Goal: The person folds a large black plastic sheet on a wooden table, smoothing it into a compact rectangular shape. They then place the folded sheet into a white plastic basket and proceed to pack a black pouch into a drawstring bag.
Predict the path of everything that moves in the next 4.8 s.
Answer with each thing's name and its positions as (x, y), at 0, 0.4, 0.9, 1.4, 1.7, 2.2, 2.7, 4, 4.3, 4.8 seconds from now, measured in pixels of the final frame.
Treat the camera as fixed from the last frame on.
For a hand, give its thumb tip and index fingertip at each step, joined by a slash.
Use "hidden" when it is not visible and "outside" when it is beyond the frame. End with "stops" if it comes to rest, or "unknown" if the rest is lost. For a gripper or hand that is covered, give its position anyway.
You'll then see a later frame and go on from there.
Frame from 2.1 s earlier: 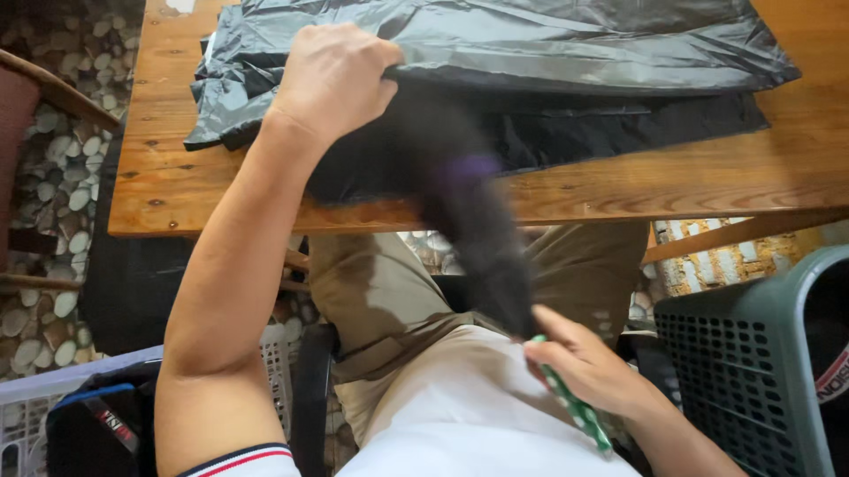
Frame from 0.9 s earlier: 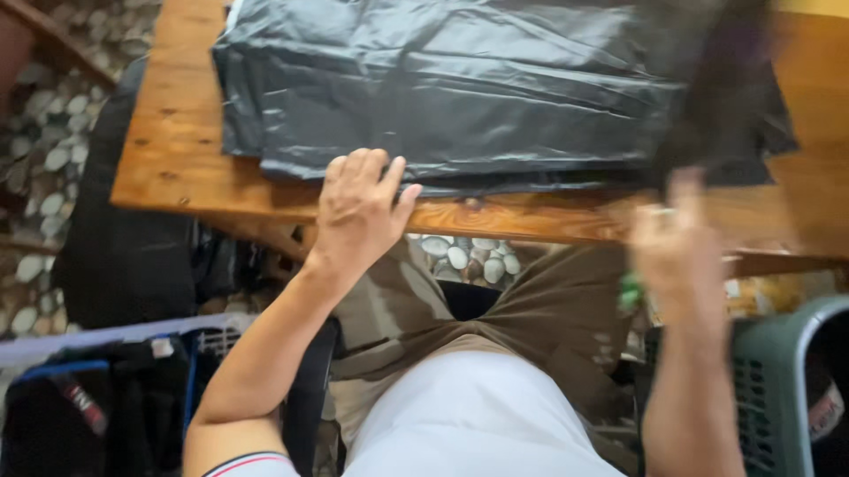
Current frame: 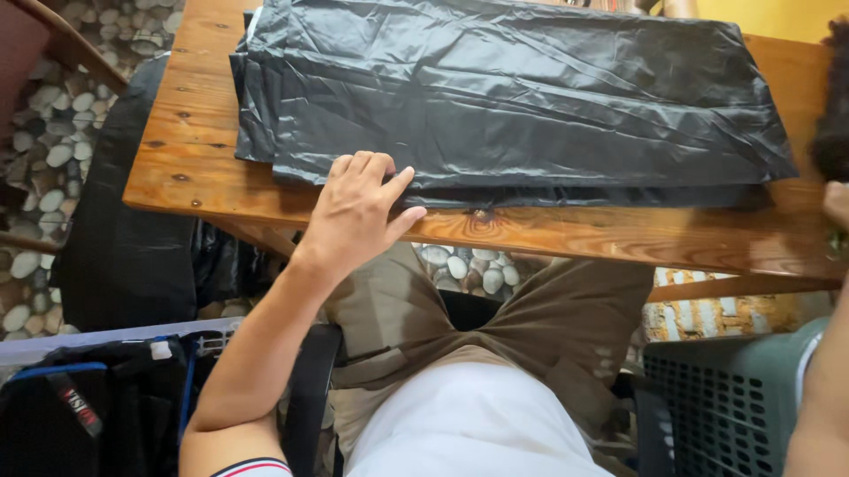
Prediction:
black plastic sheet: (511, 103) (535, 97) (544, 97) (538, 98) (556, 124) (555, 138) (546, 135) (574, 106) (556, 98) (538, 109)
feather duster with green handle: (836, 122) (839, 97) outside stops
left hand: (423, 210)/(407, 173) (409, 205)/(415, 183) (381, 201)/(407, 177) (434, 198)/(451, 136) (333, 201)/(377, 145) (264, 206)/(281, 143) (285, 155)/(309, 142) (301, 59)/(294, 77) (299, 61)/(278, 83) (309, 68)/(285, 82)
right hand: (812, 161)/(808, 138) (831, 139)/(840, 138) (622, 203)/(602, 146) (620, 181)/(592, 157) (632, 226)/(602, 190) (673, 233)/(633, 202) (678, 222)/(639, 196) unknown

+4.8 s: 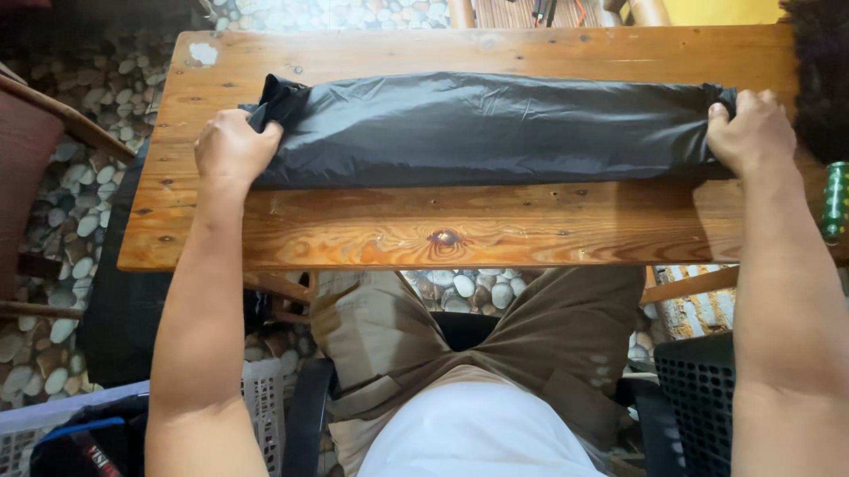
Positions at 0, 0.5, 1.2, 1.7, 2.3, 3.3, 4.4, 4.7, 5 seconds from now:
black plastic sheet: (491, 130) (471, 128) (466, 128) (474, 131) (473, 131) (476, 131) (478, 139) (475, 136) (469, 134)
feather duster with green handle: (824, 99) (824, 99) (824, 99) (824, 99) (824, 99) (824, 99) (824, 99) (824, 99) (837, 58)
left hand: (275, 124)/(257, 138) (366, 81)/(341, 38) (407, 104)/(397, 81) (408, 105)/(397, 83) (390, 112)/(372, 81) (291, 94)/(283, 100) (482, 78)/(459, 69) (472, 83)/(463, 83) (472, 83)/(463, 83)
right hand: (717, 101)/(738, 108) (710, 100)/(733, 106) (714, 90)/(733, 101) (481, 145)/(485, 100) (613, 95)/(643, 68) (641, 94)/(645, 79) (654, 90)/(653, 83) (684, 76)/(679, 65) (825, 102)/outside

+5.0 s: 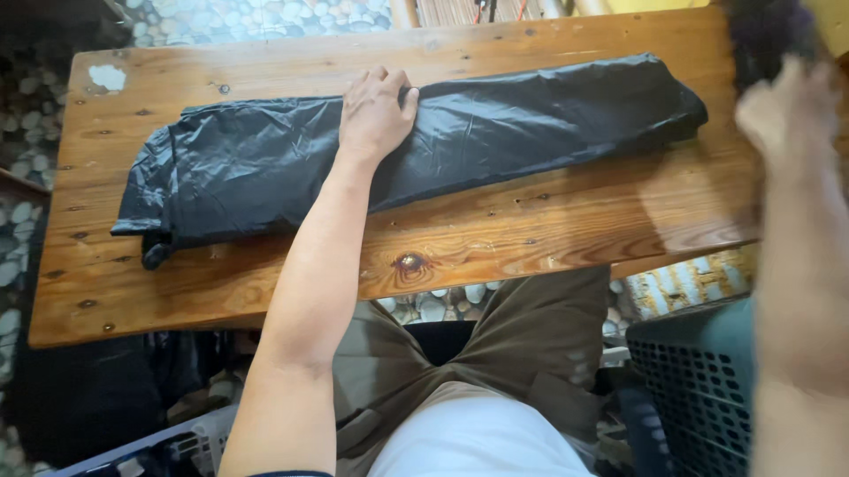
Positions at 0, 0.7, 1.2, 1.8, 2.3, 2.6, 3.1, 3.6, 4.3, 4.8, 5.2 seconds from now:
black plastic sheet: (418, 143) (400, 155) (413, 147) (418, 144) (418, 144) (400, 147) (412, 145) (413, 147) (407, 143) (406, 149) (419, 150)
feather duster with green handle: (769, 50) (479, 195) (549, 209) (248, 261) (431, 224) (688, 153) (774, 73) (770, 81) hidden hidden hidden
left hand: (415, 90)/(406, 90) (399, 104)/(398, 84) (412, 99)/(421, 96) (446, 86)/(448, 78) (436, 74)/(439, 75) (423, 85)/(421, 101) (444, 110)/(417, 98) (439, 109)/(414, 105) (279, 151)/(254, 116) (278, 150)/(262, 116) (249, 145)/(231, 114)
right hand: (755, 87)/(782, 71) (572, 297)/(563, 243) (606, 342)/(598, 290) (415, 352)/(397, 315) (562, 329)/(533, 288) (761, 257)/(758, 224) (769, 148)/(793, 136) (578, 98)/(593, 68) (577, 102)/(593, 72) (496, 90)/(507, 49) (258, 141)/(260, 116)

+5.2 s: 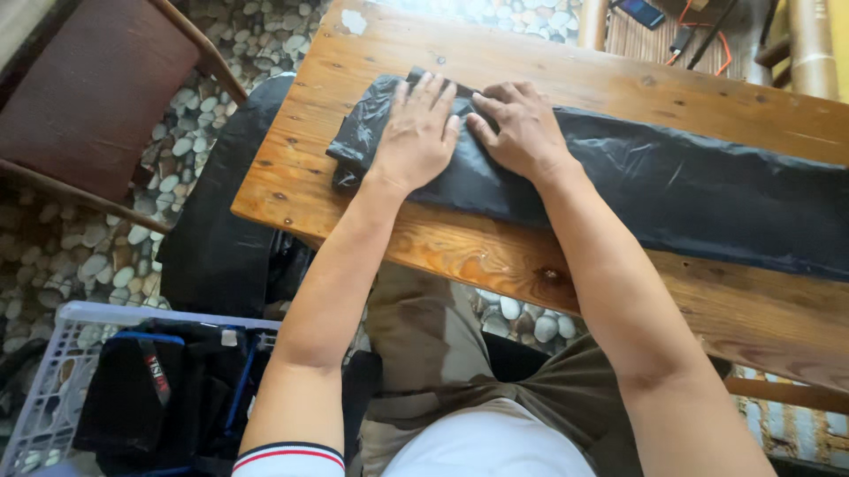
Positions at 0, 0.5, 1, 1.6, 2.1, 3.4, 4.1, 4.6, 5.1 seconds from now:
black plastic sheet: (610, 179) (607, 174) (601, 177) (607, 177) (614, 177) (641, 185) (647, 184) (670, 193) (676, 186)
left hand: (459, 119)/(453, 86) (428, 117)/(424, 102) (367, 172)/(349, 181) (421, 147)/(398, 144) (418, 160)/(404, 134) (446, 172)/(465, 137) (480, 127)/(468, 99) (494, 151)/(477, 107) (485, 131)/(477, 103)
right hand: (467, 118)/(474, 96) (435, 127)/(438, 90) (435, 132)/(434, 102) (439, 129)/(439, 95) (437, 133)/(444, 94) (489, 75)/(498, 41) (486, 114)/(477, 104) (527, 81)/(532, 56) (501, 150)/(507, 117)

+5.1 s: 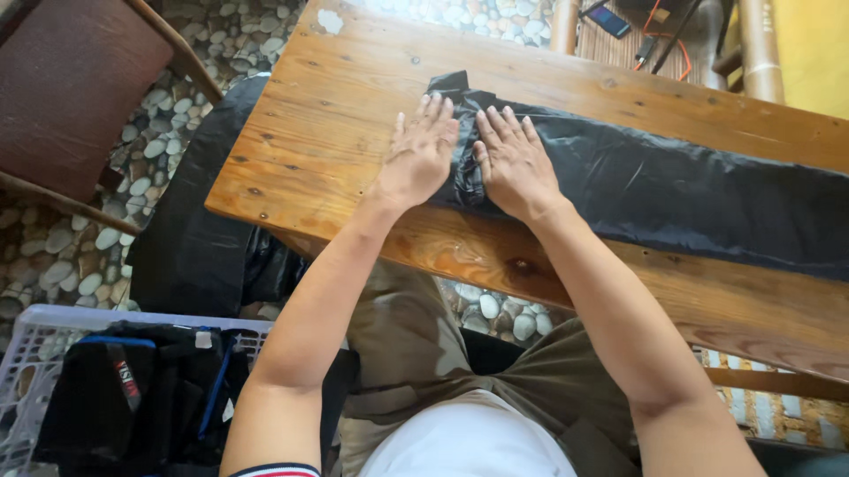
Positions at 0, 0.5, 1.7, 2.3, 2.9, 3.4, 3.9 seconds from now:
black plastic sheet: (637, 179) (643, 187) (649, 186) (659, 190) (669, 185) (687, 193) (699, 193)
left hand: (458, 129)/(450, 102) (444, 145)/(411, 146) (480, 153)/(446, 133) (483, 168)/(445, 108) (495, 182)/(482, 117) (502, 186)/(522, 134) (506, 195)/(520, 148)
right hand: (474, 147)/(479, 116) (476, 145)/(480, 115) (496, 146)/(494, 122) (505, 134)/(506, 115) (527, 119)/(522, 101) (548, 104)/(564, 98) (570, 122)/(580, 100)

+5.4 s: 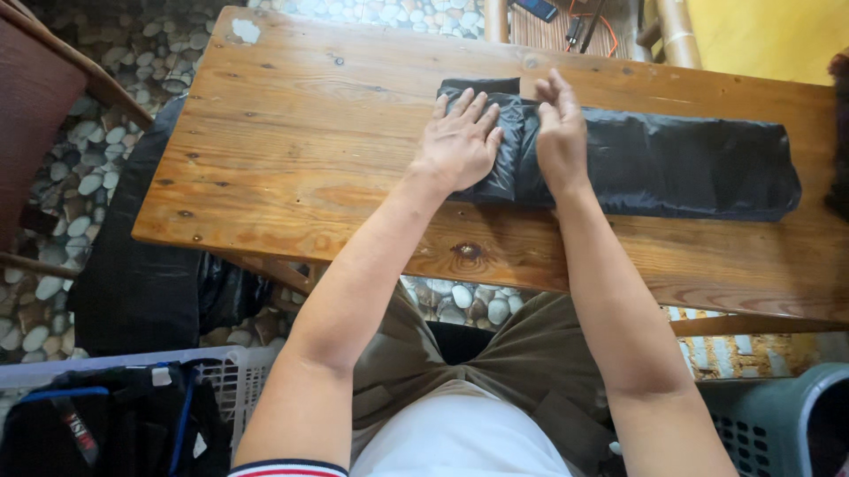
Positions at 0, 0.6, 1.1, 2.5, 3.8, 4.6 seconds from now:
feather duster with green handle: (841, 148) (841, 148) (841, 148) (841, 148) outside outside
left hand: (501, 129)/(497, 104) (506, 128)/(497, 109) (519, 115)/(517, 93) (511, 140)/(506, 115) stops
right hand: (543, 107)/(544, 76) (501, 164)/(507, 127) (500, 163)/(512, 123) (729, 142)/(726, 129) (840, 267)/(845, 244) (666, 152)/(687, 128)

